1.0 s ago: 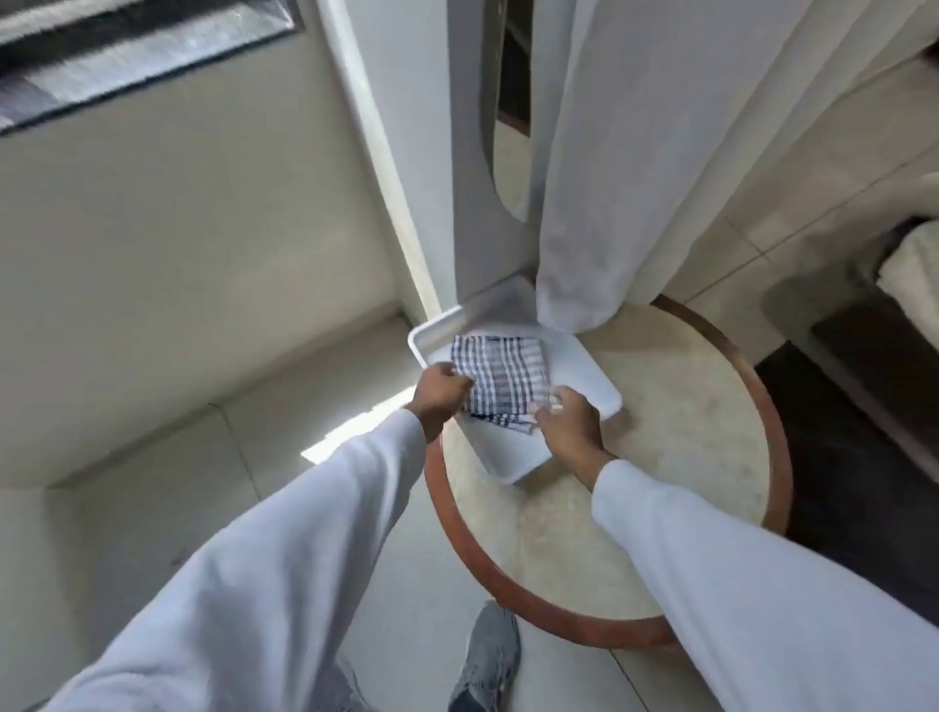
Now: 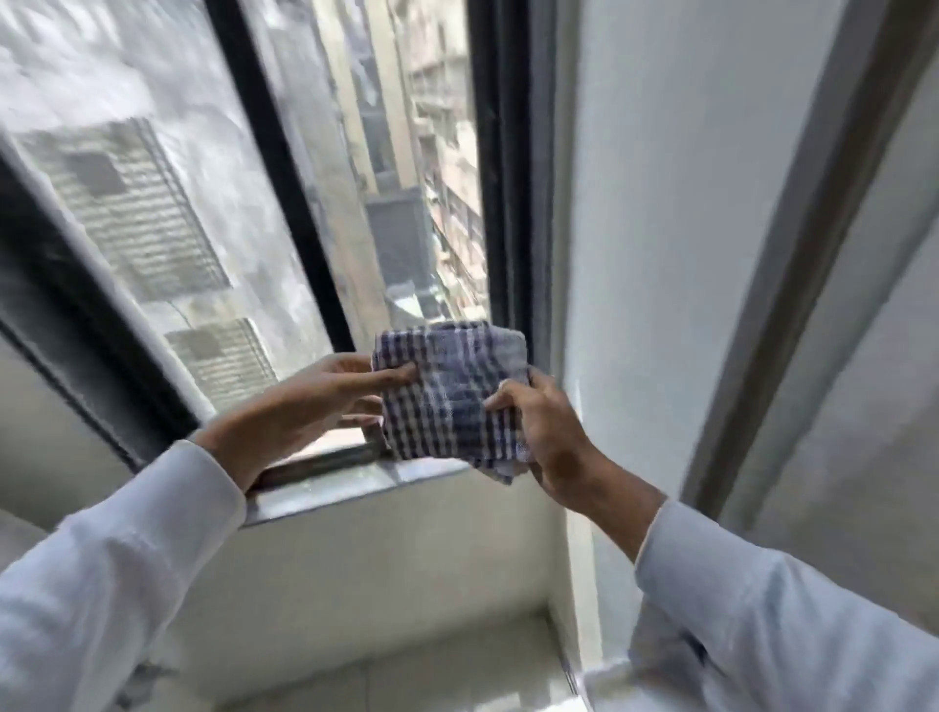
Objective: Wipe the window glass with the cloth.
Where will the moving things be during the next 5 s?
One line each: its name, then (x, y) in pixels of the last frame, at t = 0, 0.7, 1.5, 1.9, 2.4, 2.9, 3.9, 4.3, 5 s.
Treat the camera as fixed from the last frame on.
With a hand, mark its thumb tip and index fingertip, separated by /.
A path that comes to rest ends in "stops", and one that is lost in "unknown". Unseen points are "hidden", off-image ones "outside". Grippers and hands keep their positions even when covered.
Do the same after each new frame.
checkered cloth: (450, 396) outside outside (110, 36) (152, 87) (363, 61) outside (353, 53) (442, 150)
left hand: (417, 373)/(421, 387) outside outside outside outside (272, 14)/outside (275, 10)/outside (283, 23)/outside (356, 106)/(402, 172)
right hand: (491, 406)/(481, 393) outside outside (119, 94)/(63, 23) (189, 117)/(120, 70) (317, 103)/(327, 50) (290, 53)/outside (320, 120)/(295, 53) (469, 98)/(412, 123)

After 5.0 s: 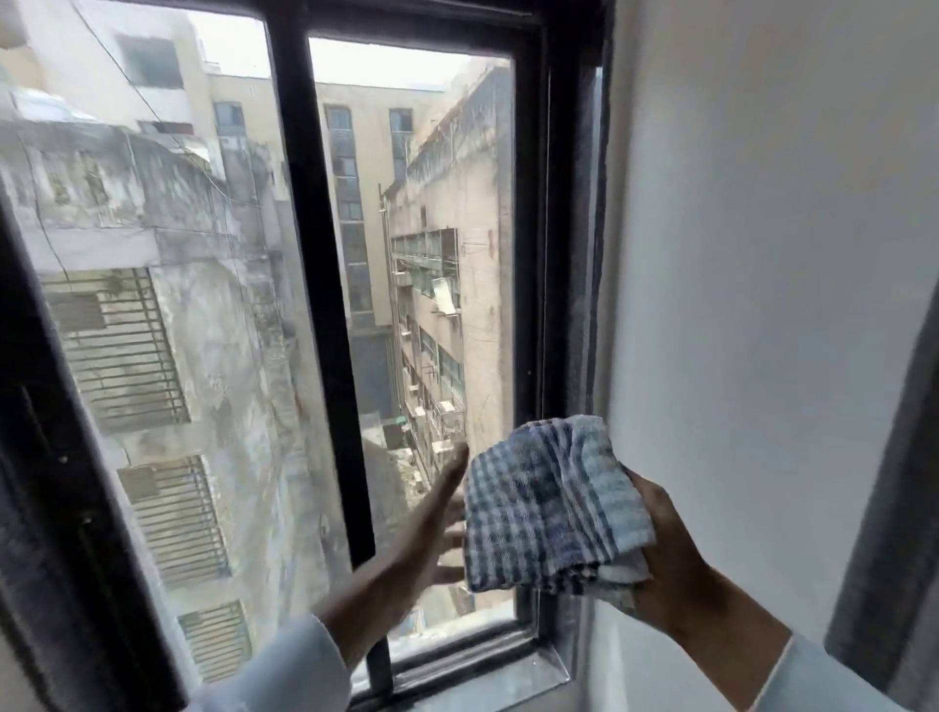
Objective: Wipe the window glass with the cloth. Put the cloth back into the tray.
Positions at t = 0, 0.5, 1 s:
checkered cloth: (555, 506) outside outside
left hand: (466, 448)/(473, 456) outside outside
right hand: (570, 453)/(532, 489) outside outside

